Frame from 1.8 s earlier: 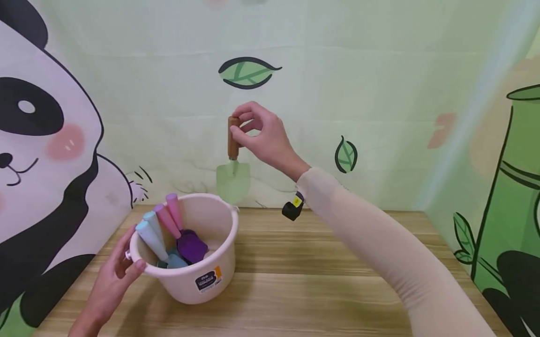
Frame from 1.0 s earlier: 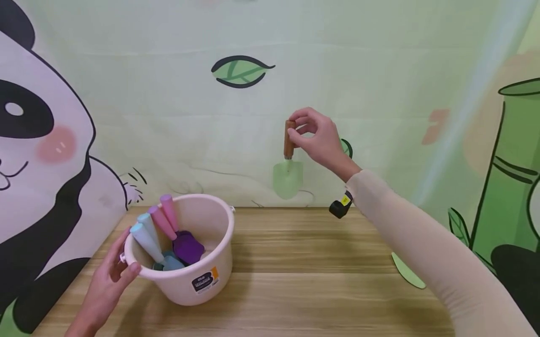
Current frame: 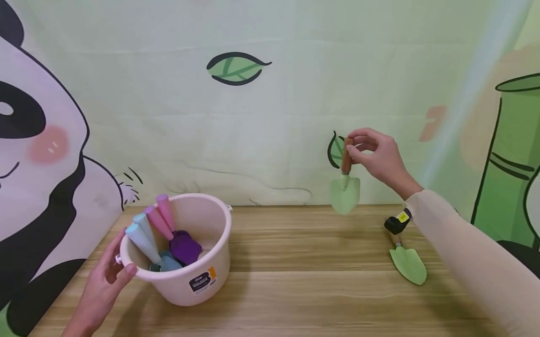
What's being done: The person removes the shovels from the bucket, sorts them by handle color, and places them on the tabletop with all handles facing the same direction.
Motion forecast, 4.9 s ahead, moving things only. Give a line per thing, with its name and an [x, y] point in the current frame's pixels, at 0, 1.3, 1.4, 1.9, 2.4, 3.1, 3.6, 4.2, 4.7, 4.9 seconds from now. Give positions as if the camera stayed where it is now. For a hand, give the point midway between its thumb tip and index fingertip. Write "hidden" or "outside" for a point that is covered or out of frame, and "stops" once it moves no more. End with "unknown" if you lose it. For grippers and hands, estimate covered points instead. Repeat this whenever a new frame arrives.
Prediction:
green trowel with wooden handle: [345, 181] [374, 213] [376, 217] [377, 230] [378, 242] [378, 248] stops
right hand: [338, 145] [360, 175] [361, 178] [361, 192] [359, 202] [357, 208] [356, 212] stops

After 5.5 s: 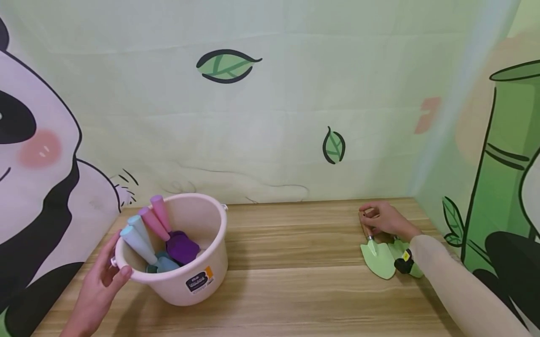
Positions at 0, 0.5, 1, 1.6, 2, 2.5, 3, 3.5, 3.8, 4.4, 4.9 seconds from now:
right hand: [348, 211] [350, 211] [350, 210] [351, 204] [345, 200] [332, 189] [315, 175] [296, 165] [285, 162] [249, 160] [224, 160]

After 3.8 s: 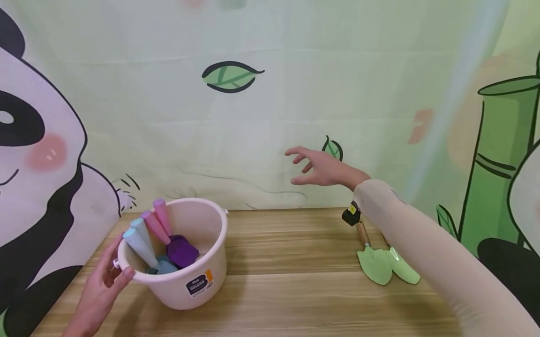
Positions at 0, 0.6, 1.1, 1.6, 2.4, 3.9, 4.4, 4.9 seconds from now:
right hand: [284, 168] [250, 165] [226, 165] [204, 170] [168, 188] [162, 207] [162, 206] [162, 202]

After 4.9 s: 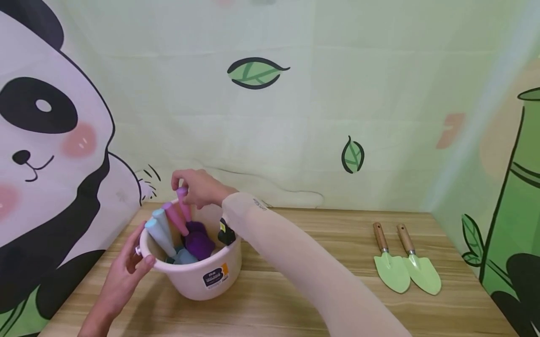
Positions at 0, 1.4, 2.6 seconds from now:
purple shovel with pink handle: [189, 221] [191, 199] [221, 163]
right hand: [183, 195] [188, 170] [220, 128]

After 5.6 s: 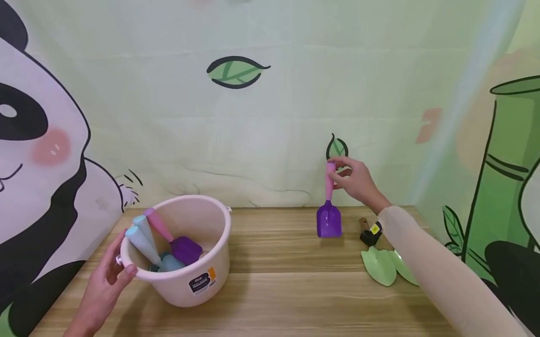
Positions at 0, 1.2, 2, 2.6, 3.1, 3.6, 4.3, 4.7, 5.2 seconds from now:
purple shovel with pink handle: [328, 201] [334, 235] [334, 244] [334, 247] stops
right hand: [320, 167] [324, 197] [322, 207] [323, 212] [323, 214] [323, 216] [324, 217] [326, 211] [324, 207]

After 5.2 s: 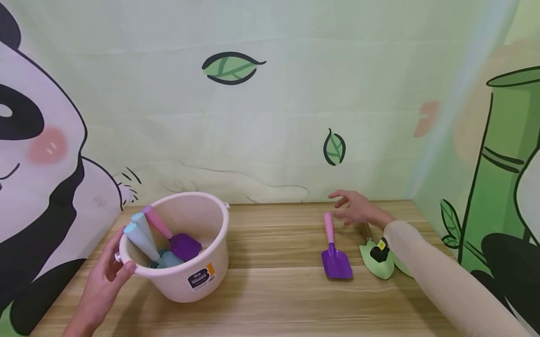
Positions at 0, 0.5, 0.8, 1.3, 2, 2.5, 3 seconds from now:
right hand: [322, 202] [313, 194] [305, 190] [290, 183] [272, 175] [256, 170] [239, 166]

